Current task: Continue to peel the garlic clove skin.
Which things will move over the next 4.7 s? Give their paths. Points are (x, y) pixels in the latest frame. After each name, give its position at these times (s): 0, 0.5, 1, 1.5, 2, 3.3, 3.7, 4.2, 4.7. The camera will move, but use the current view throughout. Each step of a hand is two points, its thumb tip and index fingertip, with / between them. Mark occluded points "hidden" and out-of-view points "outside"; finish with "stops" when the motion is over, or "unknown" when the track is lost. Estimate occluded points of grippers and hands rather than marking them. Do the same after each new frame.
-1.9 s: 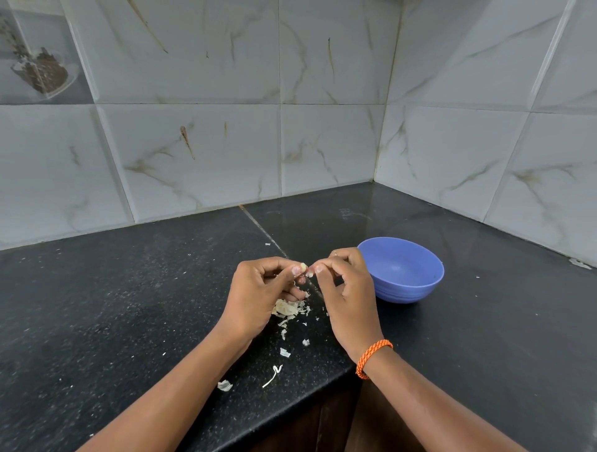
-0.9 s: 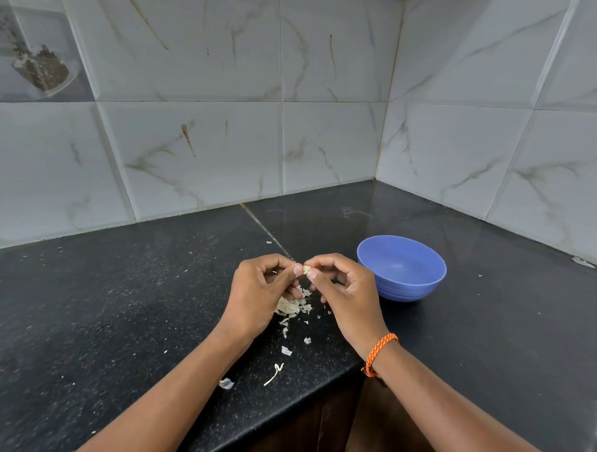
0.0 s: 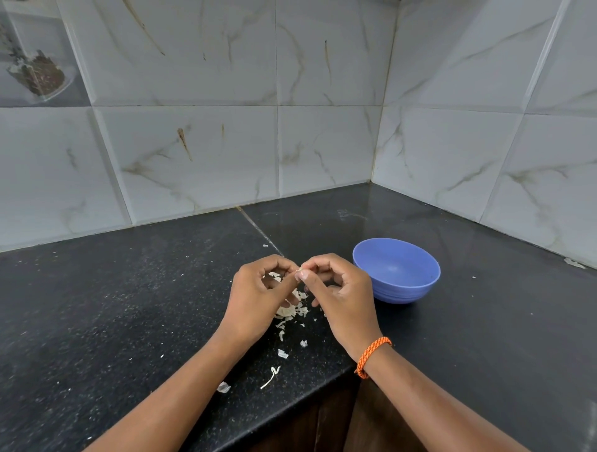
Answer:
small peeled garlic clove: (299, 273) (329, 275) (358, 278) (386, 280) stops
garlic clove with papery skin: hidden (253, 328) (253, 328) (253, 328) (249, 331) (298, 281) (297, 285) (308, 279) (305, 278)
left hand: (300, 271)/(301, 275) (291, 271)/(287, 276) (281, 271)/(283, 272) (260, 266)/(262, 269) (263, 269)/(266, 273) (297, 280)/(296, 278) (292, 283)/(294, 281) (278, 274)/(285, 273) (279, 275)/(288, 273)
right hand: (304, 272)/(304, 270) (349, 247)/(350, 246) (358, 249)/(345, 251) (250, 318)/(243, 318) (245, 325)/(235, 319) (301, 283)/(300, 278) (302, 284)/(298, 279) (313, 271)/(308, 278) (316, 283)/(306, 289)

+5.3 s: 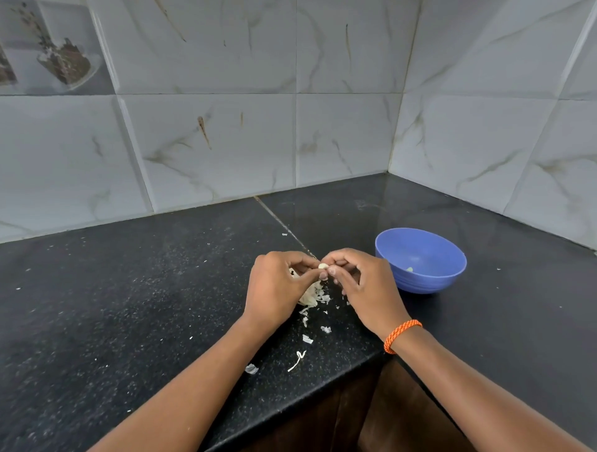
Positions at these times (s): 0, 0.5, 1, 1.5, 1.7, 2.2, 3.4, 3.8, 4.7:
garlic clove with papery skin: (323, 267) (323, 267) (325, 268) (316, 258) (320, 263) (320, 265) (322, 262) (330, 265) (332, 258)
left hand: (328, 271)/(324, 267) (322, 271)/(324, 269) (322, 271)/(326, 271) (311, 259)/(317, 261) (315, 262)/(319, 264) (318, 265)/(320, 262) (316, 262)/(320, 265) (315, 268)/(328, 264) (300, 261)/(322, 249)
right hand: (332, 268)/(325, 264) (326, 268)/(326, 269) (327, 271)/(330, 275) (334, 263)/(321, 255) (335, 267)/(330, 261) (330, 266)/(325, 255) (328, 266)/(324, 257) (336, 265)/(330, 256) (345, 259)/(338, 264)

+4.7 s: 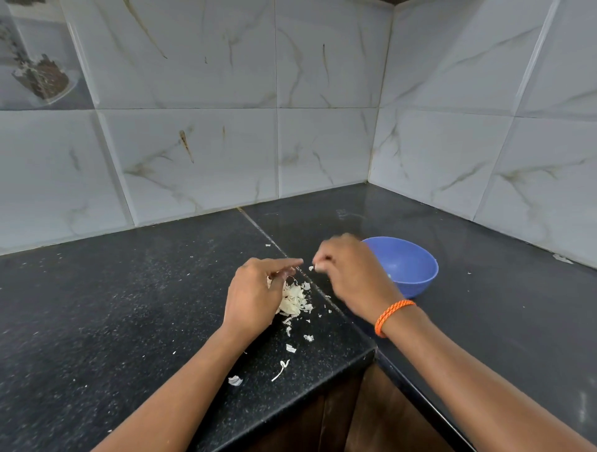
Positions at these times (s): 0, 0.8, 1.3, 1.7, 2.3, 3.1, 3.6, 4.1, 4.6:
left hand: (282, 271)/(302, 259) (313, 283)/(311, 276) (306, 276)/(307, 274) (303, 275)/(304, 276) (301, 273)/(301, 277) (297, 272)/(301, 276) (303, 276)/(299, 277) (301, 269)/(304, 280) (304, 272)/(304, 273)
right hand: (325, 268)/(319, 273) (318, 273)/(315, 274) (308, 279)/(308, 271) (308, 279)/(306, 267) (312, 276)/(305, 267) (313, 274)/(314, 271) (317, 273)/(315, 269) (312, 278)/(311, 272) (310, 278)/(313, 267)

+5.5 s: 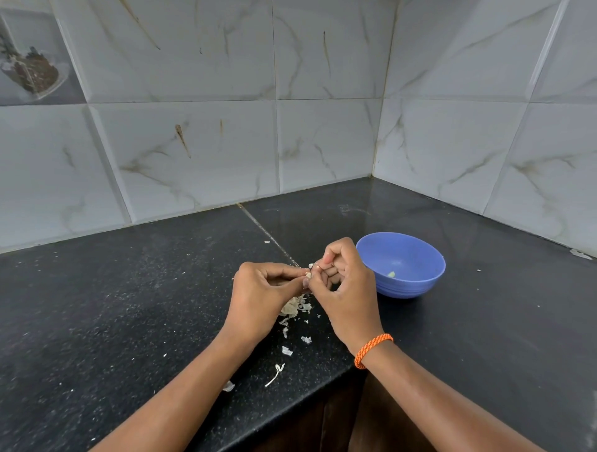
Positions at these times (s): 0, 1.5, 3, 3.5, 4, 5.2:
garlic clove with papery skin: (309, 275) (310, 276) (301, 270) (295, 269) (302, 273) (307, 270)
left hand: (308, 280)/(308, 272) (306, 277)/(312, 268) (296, 271)/(297, 264) (289, 270)/(291, 268) (303, 275)/(299, 267) (309, 277)/(305, 263)
right hand: (314, 271)/(326, 264) (313, 274)/(313, 280) (313, 272)/(308, 275) (307, 280)/(308, 276) (307, 275)/(306, 268) (314, 271)/(312, 267)

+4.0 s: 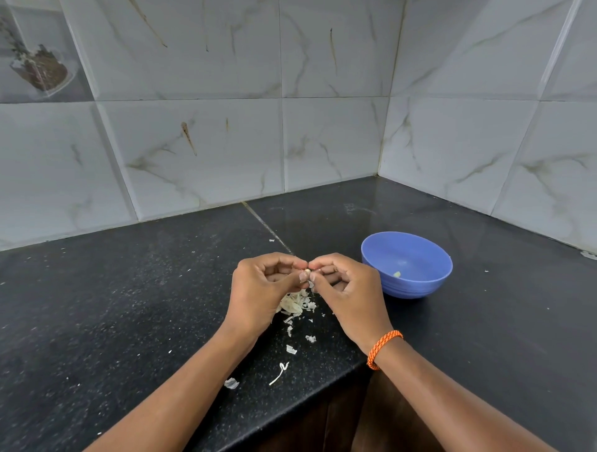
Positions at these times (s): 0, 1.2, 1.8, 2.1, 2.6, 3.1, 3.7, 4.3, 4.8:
left hand: (308, 274)/(304, 266) (314, 276)/(311, 262) (308, 276)/(312, 272) (308, 272)/(312, 269) (301, 266)/(305, 265) (310, 275)/(312, 275) (308, 274)/(312, 274) (302, 271)/(305, 271) (298, 267)/(303, 270)
right hand: (312, 274)/(311, 267) (319, 270)/(317, 266) (313, 273)/(313, 276) (320, 271)/(315, 274) (316, 267)/(311, 268) (311, 272)/(322, 281) (324, 267)/(325, 271) (315, 275)/(323, 276) (311, 270)/(320, 281)

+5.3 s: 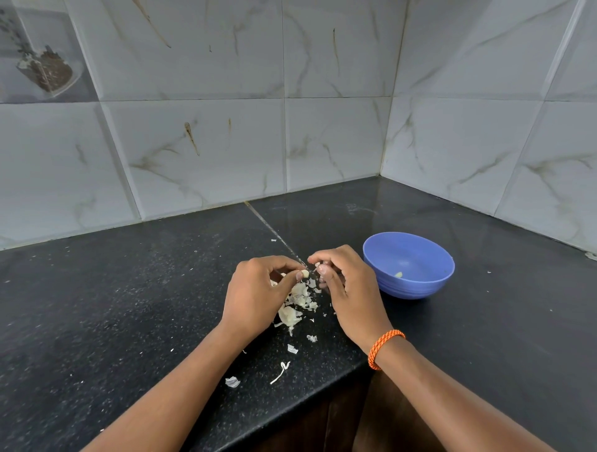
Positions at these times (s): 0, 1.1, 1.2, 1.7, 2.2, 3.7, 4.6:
garlic clove with papery skin: (305, 273) (307, 272) (310, 272) (312, 275) (308, 266) (316, 268) (306, 261)
right hand: (324, 261)/(312, 260) (311, 275)/(310, 267) (316, 273)/(312, 270) (313, 277)/(313, 277) (328, 267)/(311, 259) (316, 270)/(320, 276) (318, 267)/(315, 264)

